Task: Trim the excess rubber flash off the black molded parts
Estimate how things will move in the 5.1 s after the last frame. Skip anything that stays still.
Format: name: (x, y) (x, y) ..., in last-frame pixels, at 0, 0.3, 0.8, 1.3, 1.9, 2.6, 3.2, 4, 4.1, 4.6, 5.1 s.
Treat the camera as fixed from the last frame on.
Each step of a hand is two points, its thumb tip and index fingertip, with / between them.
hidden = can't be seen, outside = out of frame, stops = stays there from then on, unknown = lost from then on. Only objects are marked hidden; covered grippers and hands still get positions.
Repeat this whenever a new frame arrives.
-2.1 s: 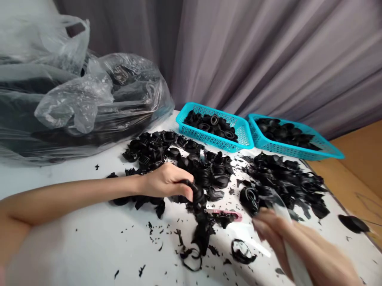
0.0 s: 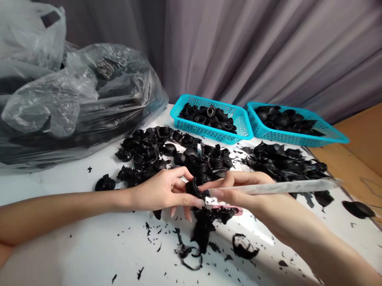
black ribbed rubber boot: (195, 189) (194, 189) (194, 190) (197, 193) (196, 197) (198, 196) (191, 183) (196, 202) (196, 202) (195, 204) (190, 222)
long white flat trimming blade: (281, 188) (290, 199) (285, 234) (293, 221) (284, 230) (286, 225) (272, 231) (255, 239) (229, 236) (233, 238) (230, 244)
left hand: (205, 205)/(193, 189) (205, 202)/(192, 188) (201, 199)/(199, 188) (206, 201)/(207, 200) (207, 203)/(205, 207) (205, 215)/(200, 199) (199, 192)/(196, 178) (201, 215)/(202, 182) (198, 217)/(205, 185) (195, 221)/(210, 198) (197, 254)/(187, 233)
right hand: (211, 188)/(231, 204) (208, 191)/(216, 207) (212, 192)/(205, 202) (215, 195)/(206, 195) (214, 200)/(200, 203) (215, 185)/(211, 195) unknown

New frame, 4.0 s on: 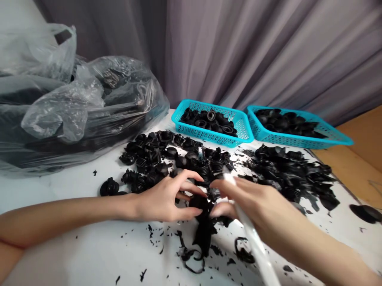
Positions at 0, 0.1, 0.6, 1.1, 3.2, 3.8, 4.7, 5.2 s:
black ribbed rubber boot: (198, 203) (198, 204) (196, 205) (192, 223) (189, 200) (185, 202) (190, 208) (187, 200)
long white flat trimming blade: (254, 238) (230, 237) (234, 239) (230, 244) (319, 190) (275, 200) (282, 217) (279, 201)
left hand: (202, 216)/(203, 184) (200, 219)/(206, 188) (197, 223)/(211, 200) (199, 254)/(188, 234) (198, 205)/(179, 209) (201, 212)/(177, 213) (203, 220)/(181, 219) (201, 209)/(177, 211)
right hand: (220, 201)/(212, 187) (196, 217)/(206, 203) (205, 207)/(214, 219) (199, 235)/(214, 249) (277, 161)/(243, 156) (211, 203)/(234, 219) (210, 192)/(208, 201) (209, 199)/(236, 217)

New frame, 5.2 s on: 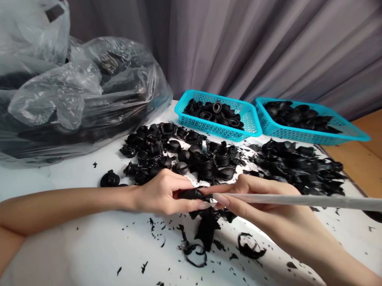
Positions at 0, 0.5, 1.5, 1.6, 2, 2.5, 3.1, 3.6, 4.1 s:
black ribbed rubber boot: (191, 195) (189, 188) (192, 194) (191, 194) (190, 195) (194, 195) (195, 196) (195, 195) (192, 195)
long white flat trimming blade: (298, 200) (277, 234) (296, 191) (295, 191) (278, 238) (302, 192) (307, 185) (312, 190) (313, 198)
right hand: (216, 195)/(245, 215) (216, 188)/(208, 198) (211, 192)/(236, 209) (212, 191)/(238, 208) (212, 190)/(205, 197) (213, 184)/(237, 207) (220, 180)/(236, 197) (224, 177)/(244, 202) (223, 190)/(251, 215)

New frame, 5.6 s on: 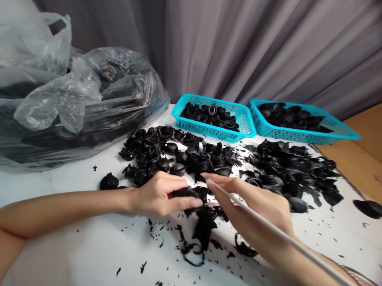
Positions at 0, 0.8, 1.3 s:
black ribbed rubber boot: (186, 195) (190, 184) (222, 112)
long white flat trimming blade: (278, 233) (299, 203) (363, 266)
left hand: (199, 201)/(177, 206) (193, 172)/(187, 191) (232, 102)/(235, 105)
right hand: (214, 182)/(207, 188) (223, 184)/(234, 203) (323, 230)/(337, 251)

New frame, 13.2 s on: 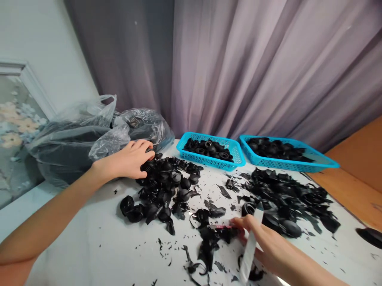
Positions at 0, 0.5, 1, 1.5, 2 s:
long white flat trimming blade: (251, 246) (290, 246) (246, 203) (218, 181) (303, 203)
pink-handled snips: (227, 227) (252, 235) (229, 190) (221, 186) hidden
strip of untrimmed black rubber parts: hidden hidden (148, 170) (177, 154) (222, 204)
left hand: (143, 170)/(148, 162) (175, 179)/(178, 177) (136, 178)/(142, 171) (177, 135)/(182, 129) (214, 186)/(214, 181)
right hand: (245, 236)/(233, 232) (271, 226)/(277, 245) (235, 193)/(248, 200) (205, 183)/(219, 179) (277, 195)/(291, 194)

